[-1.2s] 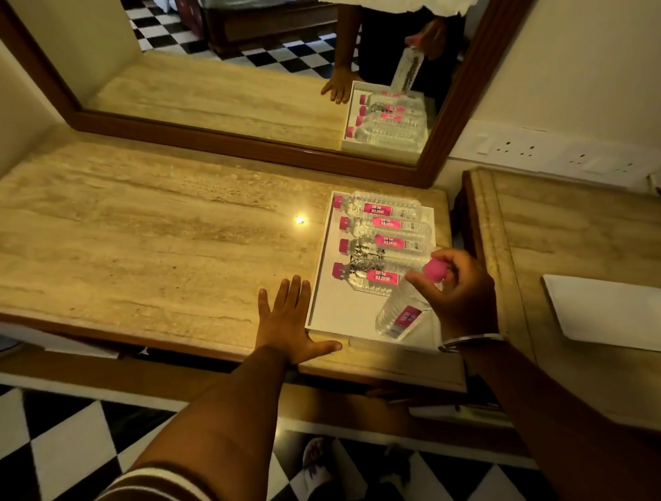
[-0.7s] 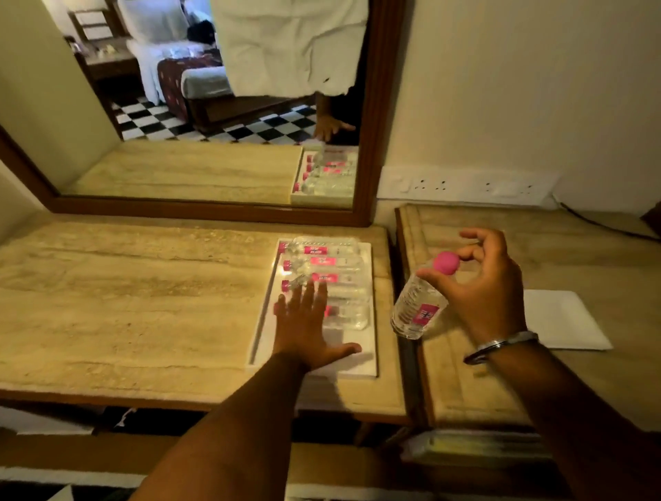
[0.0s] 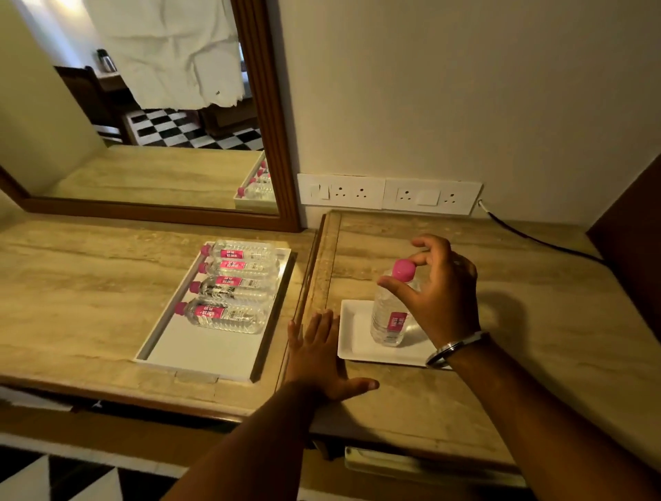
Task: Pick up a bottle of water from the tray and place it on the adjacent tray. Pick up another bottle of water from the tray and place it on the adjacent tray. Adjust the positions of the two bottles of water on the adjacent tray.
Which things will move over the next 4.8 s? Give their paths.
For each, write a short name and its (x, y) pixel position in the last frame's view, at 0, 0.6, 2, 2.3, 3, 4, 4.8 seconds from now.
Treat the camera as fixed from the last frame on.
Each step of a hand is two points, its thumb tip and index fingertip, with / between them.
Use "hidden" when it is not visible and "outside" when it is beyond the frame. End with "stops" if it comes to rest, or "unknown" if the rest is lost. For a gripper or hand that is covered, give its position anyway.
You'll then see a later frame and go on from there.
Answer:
clear water bottle with pink cap: (221, 315) (221, 315) (186, 287) (202, 311) (237, 321) (463, 309) (440, 316)
left hand: (376, 381)/(341, 311) (378, 381)/(345, 311) (154, 379)/(149, 322) (154, 379)/(149, 321) (175, 363)/(166, 296) (377, 384)/(339, 310) (408, 342)/(373, 291)
right hand: (376, 282)/(411, 243) (376, 285)/(402, 251) (164, 281)/(169, 261) (181, 286)/(209, 258) (215, 302)/(244, 266) (460, 289)/(504, 244) (416, 352)/(440, 303)

